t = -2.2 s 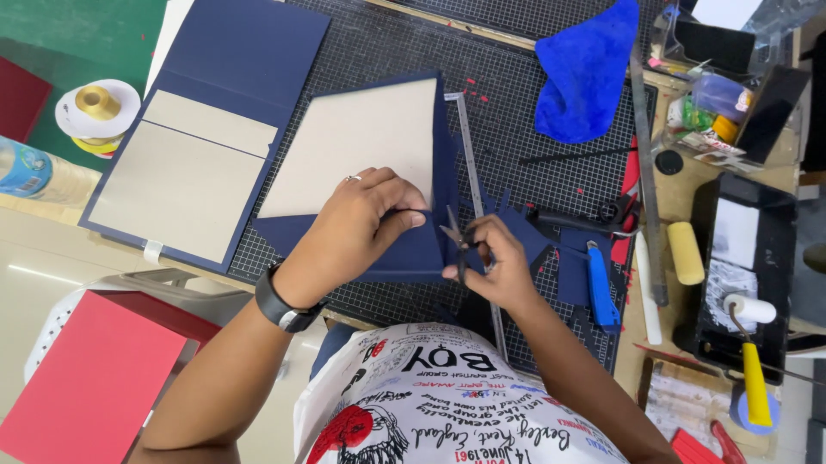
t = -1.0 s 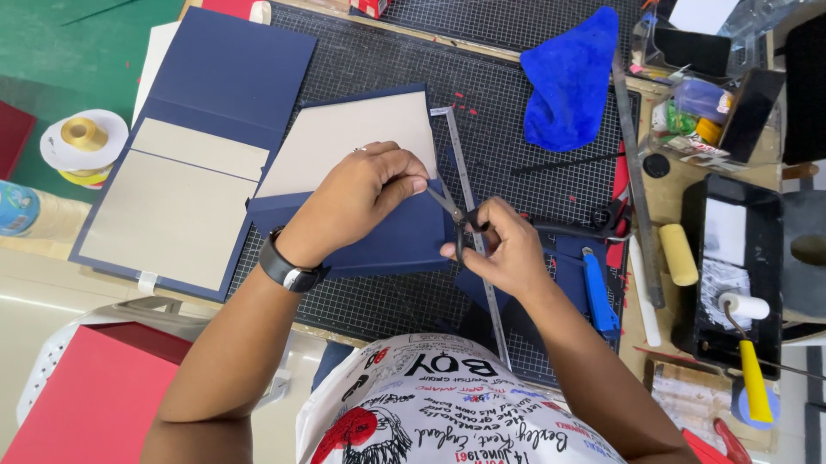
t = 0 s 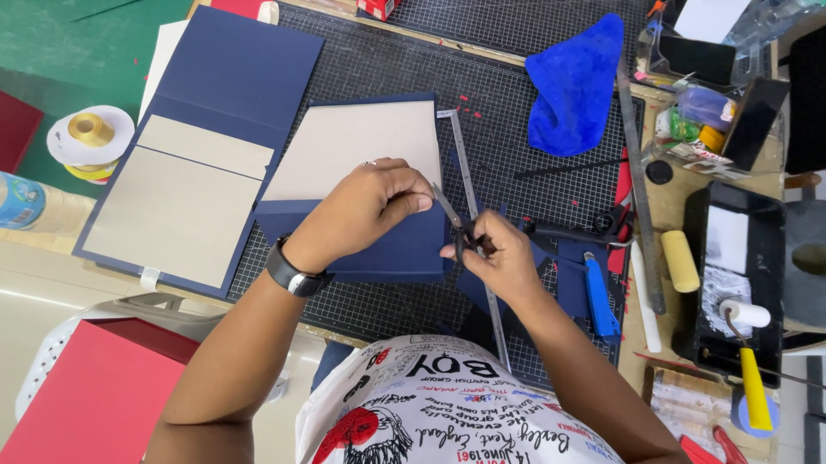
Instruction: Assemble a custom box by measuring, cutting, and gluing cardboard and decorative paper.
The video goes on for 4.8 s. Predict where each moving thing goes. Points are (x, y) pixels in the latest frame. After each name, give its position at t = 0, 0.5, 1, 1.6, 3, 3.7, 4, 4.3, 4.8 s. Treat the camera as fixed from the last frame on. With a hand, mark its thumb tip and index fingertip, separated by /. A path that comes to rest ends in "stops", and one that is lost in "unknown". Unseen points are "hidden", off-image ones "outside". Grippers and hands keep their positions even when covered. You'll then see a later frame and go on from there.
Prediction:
navy-covered cardboard box: (357, 187) (361, 214) (360, 228) (360, 230) (353, 226) (355, 228) (354, 234) (352, 236) (355, 240)
small black-handled scissors: (457, 227) (504, 224) (465, 211) (451, 186) (471, 157) (487, 279) (473, 279) (472, 273) (513, 257)
left hand: (430, 199)/(430, 204) (412, 318)/(399, 312) (448, 174)/(430, 138) (432, 166)/(433, 155) (438, 225)/(438, 207) (404, 265)/(408, 265) (408, 262)/(408, 262) (407, 260)/(406, 262) (412, 276)/(411, 275)
right hand: (447, 248)/(475, 245) (481, 238)/(497, 247) (455, 227)/(472, 231) (450, 208)/(463, 197) (455, 171)/(453, 177) (469, 307)/(499, 284) (458, 299)/(489, 282) (458, 294)/(489, 274) (486, 263)/(503, 265)

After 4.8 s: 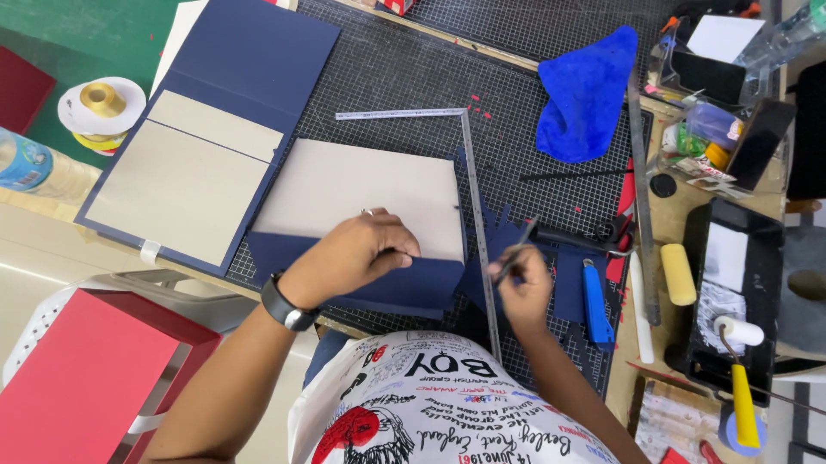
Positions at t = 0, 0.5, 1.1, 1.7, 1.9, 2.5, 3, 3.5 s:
navy-covered cardboard box: (361, 222) (367, 238) (370, 237) (371, 241) (370, 244) (367, 242) (382, 238) (371, 220)
left hand: (415, 262)/(414, 260) (422, 285)/(424, 268) (445, 230)/(453, 196) (431, 207)/(434, 186) (394, 173)/(381, 157) (411, 186)/(406, 174) (447, 196)/(440, 179) (468, 204)/(461, 182)
right hand: (487, 258)/(504, 261) (528, 285)/(531, 273) (451, 258)/(461, 260) (455, 256)/(457, 266) (453, 259)/(457, 268) (448, 260)/(452, 272) (462, 274)/(468, 285) (471, 250)/(476, 255)

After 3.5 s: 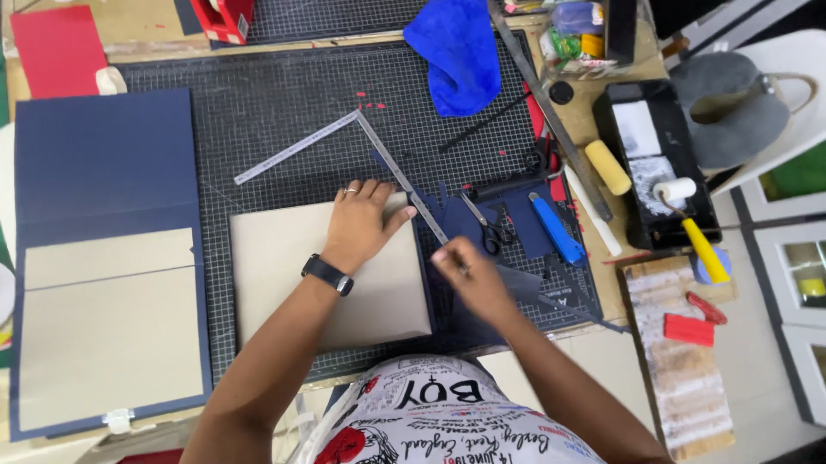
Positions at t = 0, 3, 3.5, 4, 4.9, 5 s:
navy-covered cardboard box: (329, 275) (342, 193) (343, 191) (339, 193) (332, 264) (332, 266)
left hand: (410, 213)/(392, 192) (418, 213)/(394, 182) (419, 212)/(394, 181) (423, 205)/(399, 177) (423, 208)/(392, 189) (422, 210)/(393, 190)

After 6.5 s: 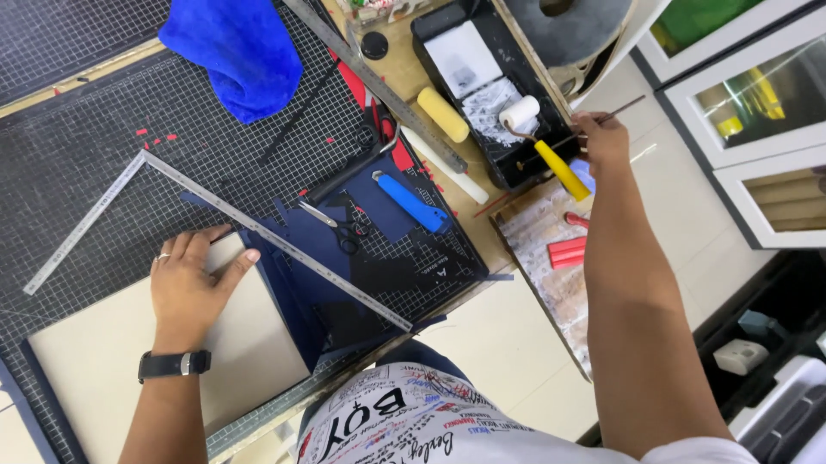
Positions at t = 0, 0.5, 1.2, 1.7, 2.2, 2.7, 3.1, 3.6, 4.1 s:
thin brown glue brush: (564, 155) (562, 131) (508, 63) (517, 81) (523, 85) (327, 216) (325, 224) (314, 225) (308, 227)
right hand: (578, 114)/(577, 118) (554, 113)/(559, 120) (492, 52)/(498, 71) (487, 74)/(490, 93) (501, 68)/(497, 92) (246, 229)/(250, 242) (244, 236)/(248, 245) (232, 240)/(239, 248) (223, 247)/(229, 253)

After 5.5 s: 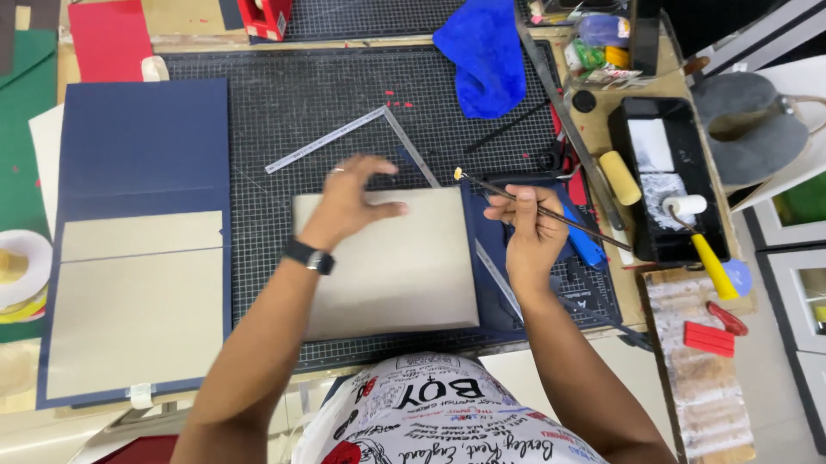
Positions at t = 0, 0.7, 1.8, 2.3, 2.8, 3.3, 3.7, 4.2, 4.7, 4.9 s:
thin brown glue brush: (542, 210) (349, 205) (325, 201) (334, 196) (380, 192) (653, 241) (749, 265) (757, 251) (711, 217) (711, 217)
left hand: (404, 210)/(395, 172) (304, 216)/(283, 176) (304, 215)/(281, 175) (304, 216)/(281, 175) (305, 216)/(283, 173) (307, 214)/(296, 167) (408, 222)/(408, 178) (482, 241)/(492, 203) (522, 157)/(521, 134) (496, 121)/(490, 86)
right hand: (529, 190)/(509, 190) (329, 200)/(326, 198) (306, 195)/(306, 198) (316, 189)/(316, 195) (365, 182)/(359, 185) (651, 217)/(634, 214) (749, 249)/(732, 260) (732, 232)/(728, 250) (718, 236)/(730, 252) (756, 249)/(760, 259)

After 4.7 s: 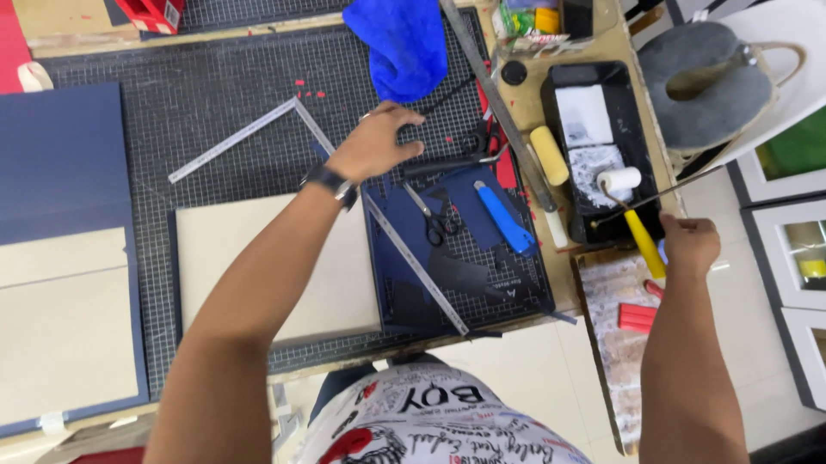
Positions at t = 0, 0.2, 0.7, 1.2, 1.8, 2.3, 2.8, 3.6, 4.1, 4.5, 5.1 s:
navy-covered cardboard box: (277, 271) (277, 271) (277, 271) (277, 271) (273, 266) (266, 270) (256, 241) (268, 248) (264, 243) stops
blue cloth: (401, 45) (401, 36) (379, 40) (369, 64) stops
red plastic squeegee: (636, 317) (636, 317) (636, 317) (636, 317) (636, 317) (636, 317) (636, 317) (627, 303) (603, 298) (393, 276) (387, 290)
left hand: (423, 146)/(424, 119) (418, 103)/(408, 64) (385, 91)/(393, 96) (361, 123)/(355, 97) (180, 264)/(119, 218) (158, 245)/(119, 189) (214, 155)/(221, 99) (284, 212)/(278, 193) (346, 280)/(331, 211) (363, 313)/(366, 235) (364, 312)/(373, 244)
right hand: (664, 210)/(677, 226) (697, 225)/(702, 235) (708, 250)/(711, 256) (540, 211)/(546, 206) (365, 257)/(372, 242) (338, 297)/(364, 254) (326, 349)/(331, 328) (620, 315)/(626, 278) (595, 309)/(605, 299) (389, 283)/(385, 275) (385, 295)/(380, 287)

